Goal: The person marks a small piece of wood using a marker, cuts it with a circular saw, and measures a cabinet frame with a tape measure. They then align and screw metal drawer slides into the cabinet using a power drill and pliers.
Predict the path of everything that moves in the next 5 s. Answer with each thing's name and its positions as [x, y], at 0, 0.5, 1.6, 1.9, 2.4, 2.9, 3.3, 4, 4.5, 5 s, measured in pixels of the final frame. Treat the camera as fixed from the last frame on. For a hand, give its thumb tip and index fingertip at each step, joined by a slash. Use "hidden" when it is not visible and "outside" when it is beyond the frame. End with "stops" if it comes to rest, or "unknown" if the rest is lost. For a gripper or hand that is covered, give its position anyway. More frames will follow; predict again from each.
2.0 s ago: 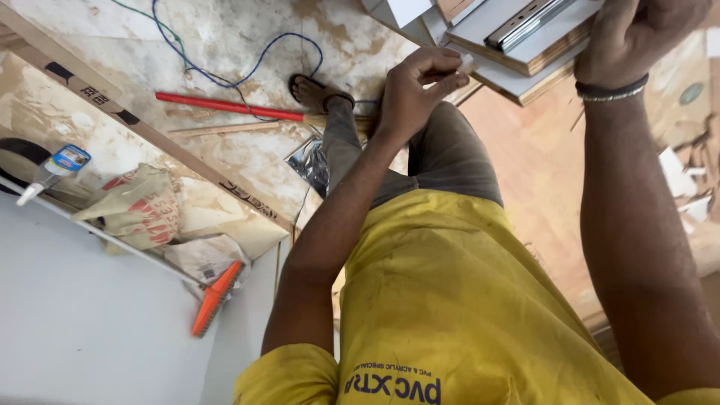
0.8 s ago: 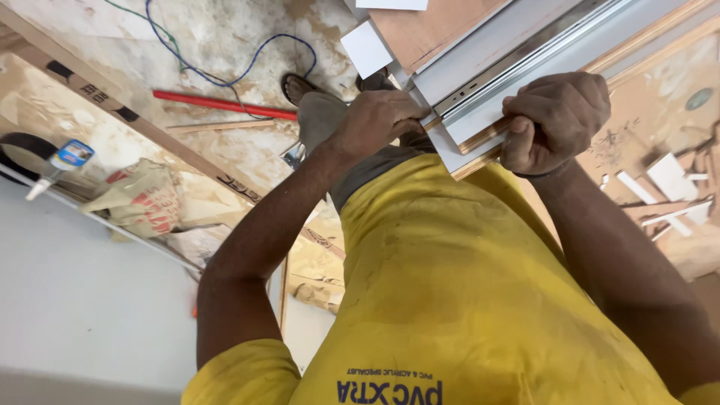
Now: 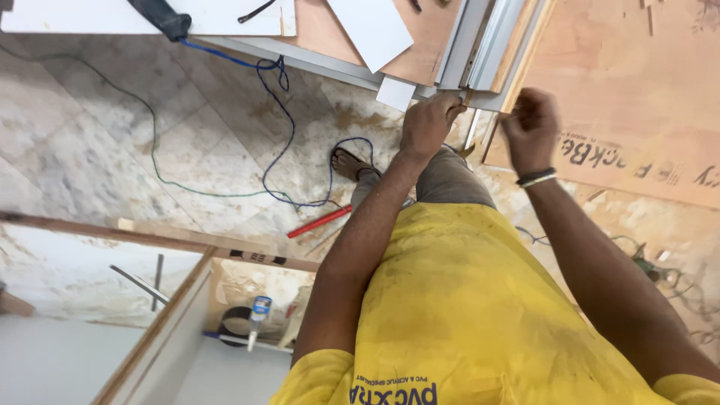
small white-faced wood block: [464, 99] [462, 95] [279, 124] [50, 159] outside outside outside outside outside outside
left hand: [465, 109]/[457, 106] [462, 103]/[453, 98] [280, 134]/[287, 125] [73, 166]/[89, 150] outside outside outside outside outside outside
right hand: [500, 111]/[520, 90] [461, 107]/[479, 91] [281, 145]/[284, 122] [65, 168]/[59, 146] outside outside outside outside outside outside

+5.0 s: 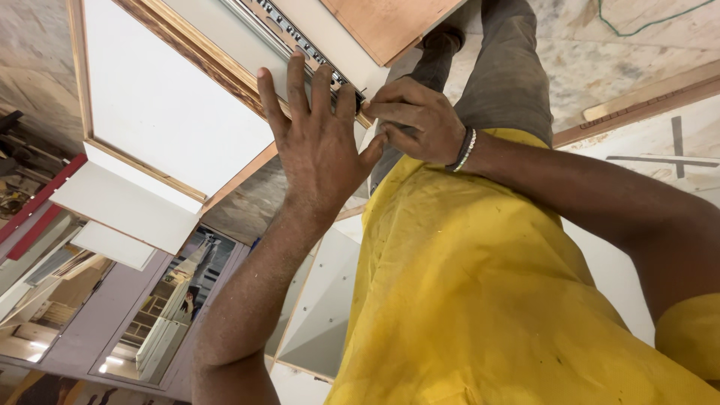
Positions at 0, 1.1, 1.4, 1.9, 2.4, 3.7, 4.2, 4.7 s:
small white-faced wood block: [364, 119] [366, 117] [366, 118] hidden hidden outside stops
metal ball-bearing drawer slide: [281, 34] [283, 24] [283, 26] [211, 38] stops
left hand: [378, 134]/[344, 94] [361, 130]/[342, 88] [362, 129]/[342, 86] [363, 126]/[348, 95] [352, 119]/[340, 94] [349, 122]/[350, 84] [345, 114]/[337, 92] [342, 110]/[339, 93]
right hand: [383, 126]/[369, 111] [368, 118]/[370, 109] [370, 124]/[369, 109] [374, 127]/[367, 112] [467, 36]/[468, 19] [415, 121]/[410, 102] [405, 108]/[397, 94] [409, 104]/[396, 97]

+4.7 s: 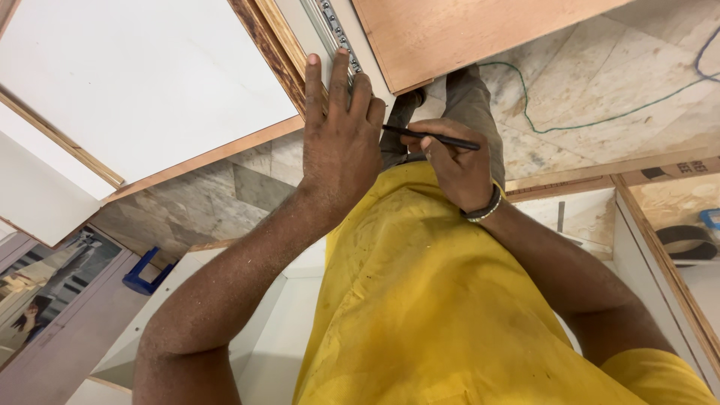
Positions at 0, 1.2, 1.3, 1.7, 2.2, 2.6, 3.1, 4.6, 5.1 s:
black marker pen: [431, 136] [430, 130] [431, 133] [430, 129] [505, 106] [540, 87] hidden hidden hidden
left hand: [360, 125]/[360, 108] [356, 128]/[358, 107] [354, 126]/[358, 106] [360, 126]/[360, 105] [361, 134]/[365, 96] [383, 148]/[392, 62] [417, 159]/[389, 77] outside outside
right hand: [425, 135]/[414, 127] [424, 129]/[411, 120] [423, 131]/[411, 123] [423, 127]/[412, 120] [498, 105]/[485, 101] [530, 85]/[525, 75] outside outside outside

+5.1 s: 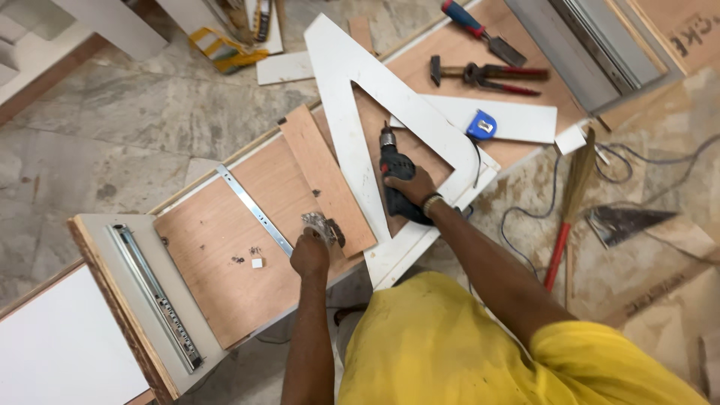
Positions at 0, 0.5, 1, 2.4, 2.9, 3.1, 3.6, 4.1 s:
dark power drill with red trigger: [397, 174] [437, 228] [399, 266] [353, 299] [303, 327] [296, 317] [309, 285] [289, 295]
small metal screw: hidden hidden [300, 238] [278, 292] hidden hidden hidden hidden
left hand: [315, 233]/[313, 235] [320, 235]/[317, 234] [308, 233]/[302, 236] [265, 298]/[273, 286] [225, 315]/[235, 307] [207, 320]/[222, 310] [239, 347]/[235, 350] [217, 349]/[194, 394]
right hand: [386, 181]/[400, 174] [461, 228]/[418, 218] [420, 266]/[384, 260] [358, 283]/[346, 305] [323, 300]/[311, 332] [354, 347]/[329, 328] [350, 306]/[332, 300] [324, 314]/[308, 308]

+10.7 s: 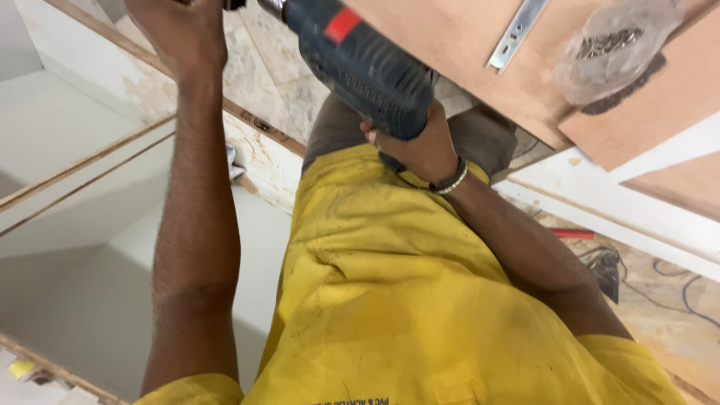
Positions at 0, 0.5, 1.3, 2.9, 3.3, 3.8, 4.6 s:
dark power drill with red trigger: [360, 65] [442, 63] [681, 45] hidden outside stops
right hand: [375, 135]/[374, 112] [450, 151]/[444, 112] [604, 123]/[617, 84] [557, 26]/[587, 27] outside outside outside

